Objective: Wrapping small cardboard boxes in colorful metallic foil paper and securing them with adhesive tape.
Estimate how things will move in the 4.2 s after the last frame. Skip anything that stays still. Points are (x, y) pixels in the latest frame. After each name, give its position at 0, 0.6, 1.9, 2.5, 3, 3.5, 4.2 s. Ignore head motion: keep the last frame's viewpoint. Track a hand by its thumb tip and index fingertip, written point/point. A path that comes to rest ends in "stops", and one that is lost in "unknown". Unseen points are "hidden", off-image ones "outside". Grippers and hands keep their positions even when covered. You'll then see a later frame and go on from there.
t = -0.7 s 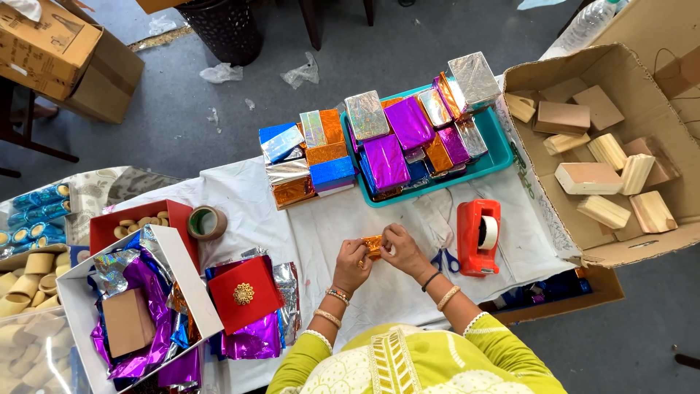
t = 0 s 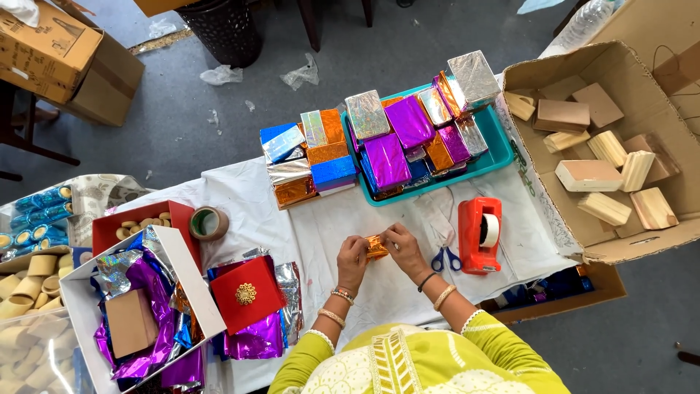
left hand: (364, 247)/(366, 243) (367, 248)/(366, 241) (360, 258)/(368, 242) stops
right hand: (384, 239)/(383, 237) (383, 239)/(383, 233) (378, 254)/(381, 245) (428, 254)/(431, 247) (488, 258)/(491, 258) (492, 262)/(493, 261) (486, 271)/(489, 272)

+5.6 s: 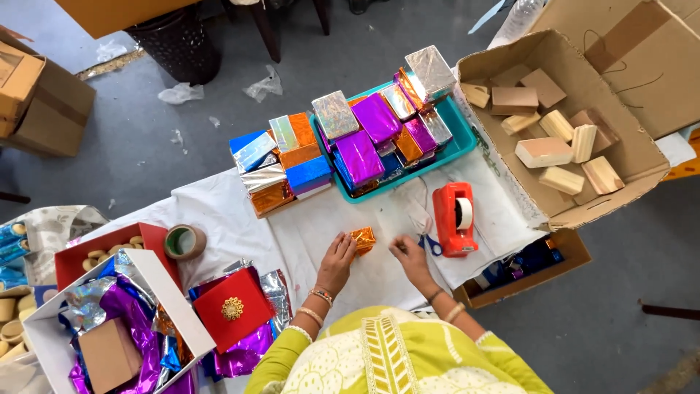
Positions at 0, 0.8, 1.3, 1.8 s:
small box wrapped in orange foil: (361, 241) (362, 239) (364, 247) (349, 229)
left hand: (348, 255)/(352, 240) (347, 255)/(355, 240) (355, 255)/(358, 238) (332, 241)/(314, 227)
right hand: (390, 248)/(393, 246) (362, 236)/(374, 223) (366, 236)/(375, 229) (376, 248)/(381, 229)

